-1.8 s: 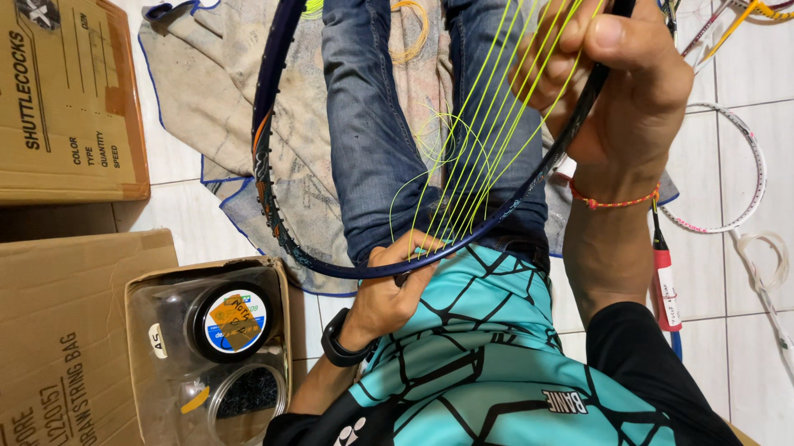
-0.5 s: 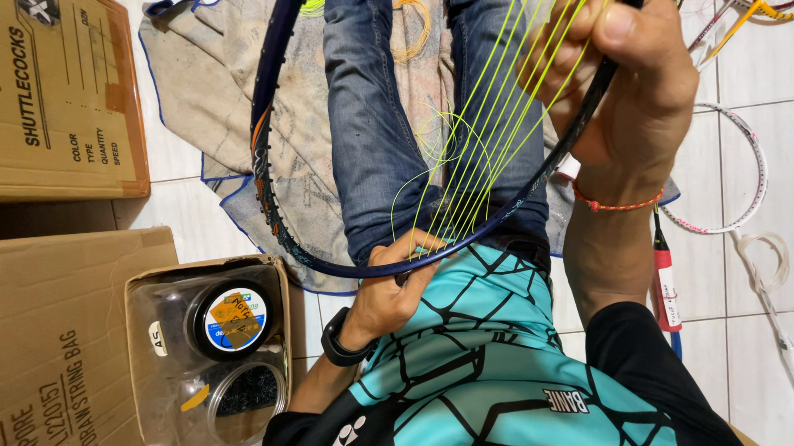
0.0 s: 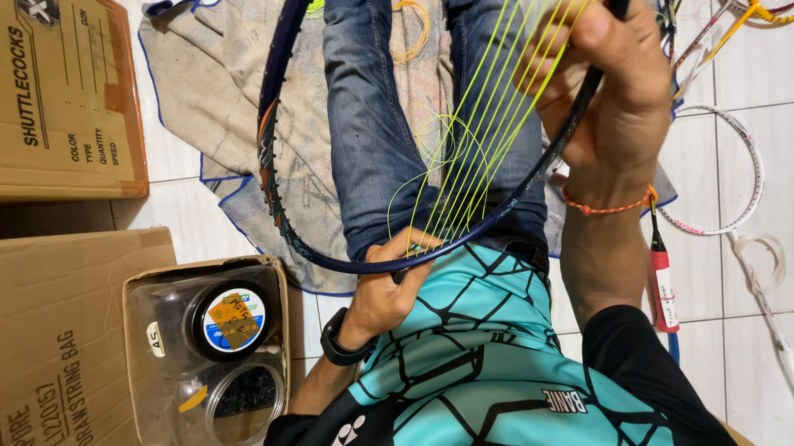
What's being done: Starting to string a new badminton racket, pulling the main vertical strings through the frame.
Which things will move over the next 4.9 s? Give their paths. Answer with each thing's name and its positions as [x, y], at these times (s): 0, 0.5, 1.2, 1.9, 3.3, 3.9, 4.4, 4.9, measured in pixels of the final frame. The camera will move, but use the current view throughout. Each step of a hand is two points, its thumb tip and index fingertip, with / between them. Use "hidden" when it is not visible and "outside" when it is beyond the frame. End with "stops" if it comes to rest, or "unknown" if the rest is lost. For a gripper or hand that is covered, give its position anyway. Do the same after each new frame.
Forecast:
dark blue badminton racket: [428, 130] [428, 130] [436, 138] [438, 139] [439, 137] [439, 134] [443, 126] [396, 107]
neon yellow string strand: [490, 124] [489, 123] [500, 125] [500, 126] [501, 127] [500, 128] [496, 120] [459, 108]
left hand: [432, 257]/[438, 255] [428, 257]/[436, 253] [433, 260]/[441, 261] [433, 260]/[441, 262] [433, 260]/[440, 261] [434, 259]/[441, 258] [434, 256]/[439, 257] [415, 250]/[421, 252]
right hand: [582, 23]/[590, 21] [575, 47]/[575, 49] [593, 28]/[610, 35] [598, 30]/[612, 31] [600, 21]/[619, 25] [601, 9]/[610, 12] outside outside

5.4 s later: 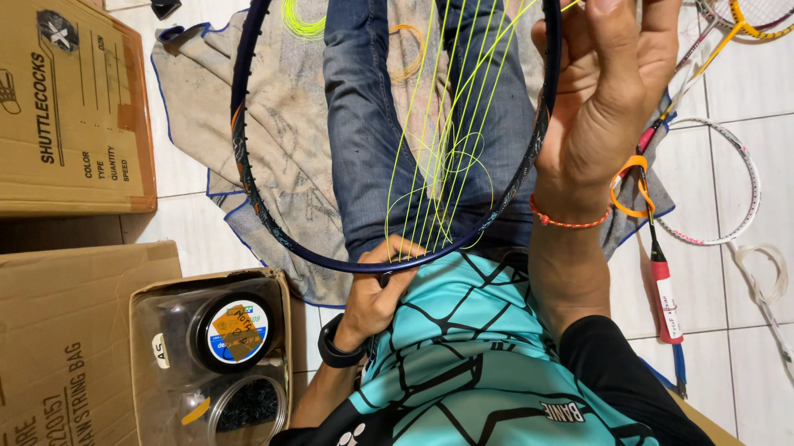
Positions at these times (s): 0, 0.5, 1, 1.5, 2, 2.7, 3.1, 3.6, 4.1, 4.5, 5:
dark blue badminton racket: [392, 124] [405, 125] [421, 109] [369, 120] [385, 137] [392, 139] [393, 139] [396, 120] [345, 113] [261, 142] [209, 163]
neon yellow string strand: [453, 124] [463, 125] [458, 117] [423, 131] [447, 134] [448, 137] [449, 137] [439, 131] [424, 114] [356, 125] [383, 144]
left hand: [417, 262]/[423, 263] [421, 262]/[431, 254] [440, 226]/[473, 205] [410, 196]/[440, 209] [417, 215]/[458, 193] [418, 215]/[458, 191] [418, 215]/[459, 191] [412, 204]/[464, 193] [364, 203]/[415, 184] [331, 190]/[369, 166] [269, 208]/[298, 192]
right hand: outside [585, 12]/[586, 6] [525, 63]/[580, 6] [452, 297]/[465, 289] [473, 136]/[476, 135] [471, 137]/[477, 133] [471, 138]/[475, 134] [470, 157]/[464, 156] [513, 165]/[522, 178] [525, 82]/[517, 69] [527, 102]/[549, 107]

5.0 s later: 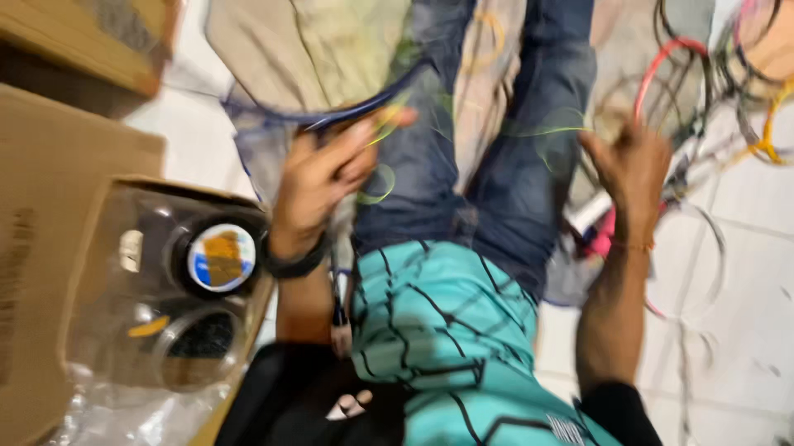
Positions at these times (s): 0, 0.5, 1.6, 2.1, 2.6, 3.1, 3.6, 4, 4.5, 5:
dark blue badminton racket: [316, 62] [253, 61] [477, 80] [479, 81] [501, 86] [487, 76] [533, 118] [534, 122] [532, 123] [533, 103]
neon yellow string strand: [434, 124] [440, 121] [516, 104] [518, 104] [534, 109] [539, 111] [594, 140] [592, 143] [590, 144] [576, 132]
left hand: [358, 136]/[388, 131] [336, 133]/[373, 130] [474, 192]/[489, 183] [474, 194]/[488, 185] [485, 199]/[503, 199] [478, 212]/[496, 211] [477, 235]/[495, 242] [480, 237]/[496, 244] [479, 239]/[497, 245] [482, 232]/[496, 232]
right hand: [587, 136]/[606, 149] [539, 136]/[547, 170] [568, 184]/[566, 185] [567, 188]/[566, 188] [564, 180]/[553, 166] [556, 168]/[554, 160] [696, 113]/[685, 129] [696, 114]/[684, 117] [698, 114]/[687, 121] [752, 88]/[758, 67]

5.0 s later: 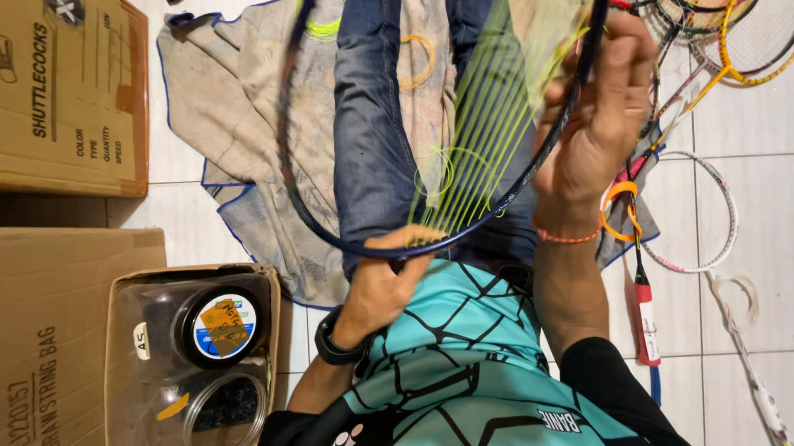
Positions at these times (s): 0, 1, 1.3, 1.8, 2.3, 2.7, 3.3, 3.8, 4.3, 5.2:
dark blue badminton racket: [434, 118] [376, 98] [376, 105] [403, 141] [403, 144] [403, 144] [404, 146] [422, 127] [118, 137] [101, 107]
neon yellow string strand: [486, 130] [443, 110] [437, 116] [455, 139] [455, 142] [457, 142] [457, 144] [464, 132] [379, 71] [343, 11]
left hand: [429, 245]/[444, 241] [407, 240]/[420, 237] [406, 235]/[421, 233] [413, 234]/[428, 231] [416, 235]/[430, 231] [417, 236]/[431, 233] [418, 236]/[430, 234] [419, 217]/[431, 214] [190, 150]/[195, 142] [179, 125]/[188, 83]
right hand: [621, 50]/[623, 28] [576, 29]/[591, 7] [549, 31]/[553, 36] [489, 165]/[494, 163] [489, 168]/[492, 163] [489, 169]/[492, 164] [490, 170]/[492, 166] [496, 184]/[493, 178] [648, 135]/[641, 143] [452, 86]/[465, 107]

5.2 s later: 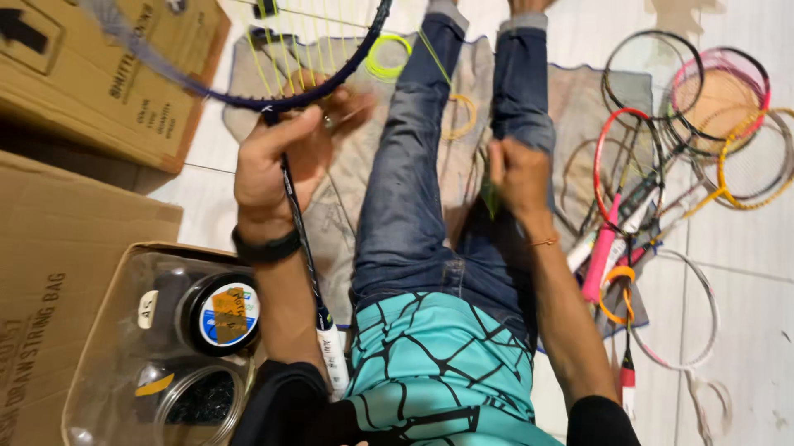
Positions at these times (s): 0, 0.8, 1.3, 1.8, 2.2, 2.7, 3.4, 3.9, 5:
dark blue badminton racket: [261, 87] [280, 115] [557, 162] [544, 226] [540, 221] [559, 189] [562, 225] [554, 229] [476, 215]
neon yellow string strand: [422, 62] [451, 200] [555, 204] [546, 250] [544, 246] [533, 217] [530, 259] [526, 253] [502, 202]
neon yellow string coil: [388, 56] [388, 56] [388, 56] [388, 56] [388, 56] [388, 56] [402, 25] [372, 54] [357, 121]
left hand: [311, 116]/[330, 86] [364, 134]/[373, 114] [504, 264]/[518, 270] [488, 287]/[491, 301] [485, 278]/[494, 287] [504, 263]/[515, 251] [488, 220]/[496, 212] [484, 223]/[491, 207] [355, 173]/[353, 164]
right hand: [497, 144]/[504, 164] [563, 148]/[550, 146] [689, 157]/[648, 149] [682, 51]/[663, 71] [576, 113]/[583, 143] [599, 69]/[596, 72] [559, 88]/[537, 60] [530, 181]/[515, 141] [759, 265]/[753, 273]

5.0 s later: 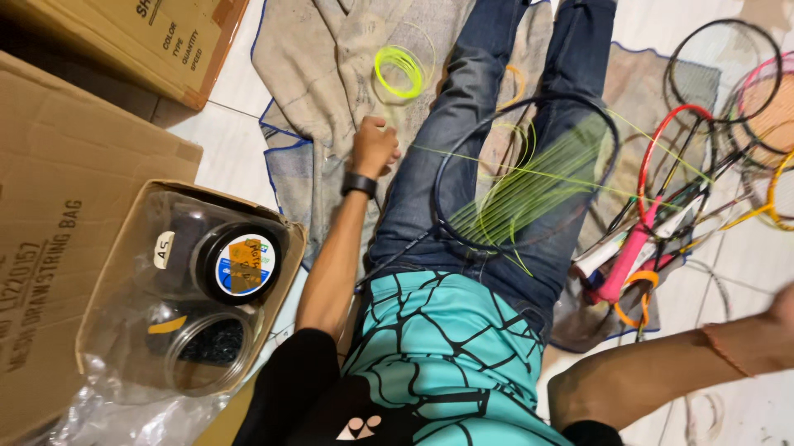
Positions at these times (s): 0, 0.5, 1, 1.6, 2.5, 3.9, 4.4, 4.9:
neon yellow string strand: [533, 183] [544, 184] [571, 186] stops
neon yellow string coil: [398, 72] [405, 89] [556, 94] [777, 167] [496, 138] [663, 285] [652, 269] [643, 273]
left hand: [387, 130]/[386, 119] [406, 110]/[404, 107] [519, 63]/[529, 73] [740, 129]/[756, 133] [417, 138]/[424, 85] [668, 277]/[645, 273] [631, 277]/[612, 286] [603, 267]/[593, 281]

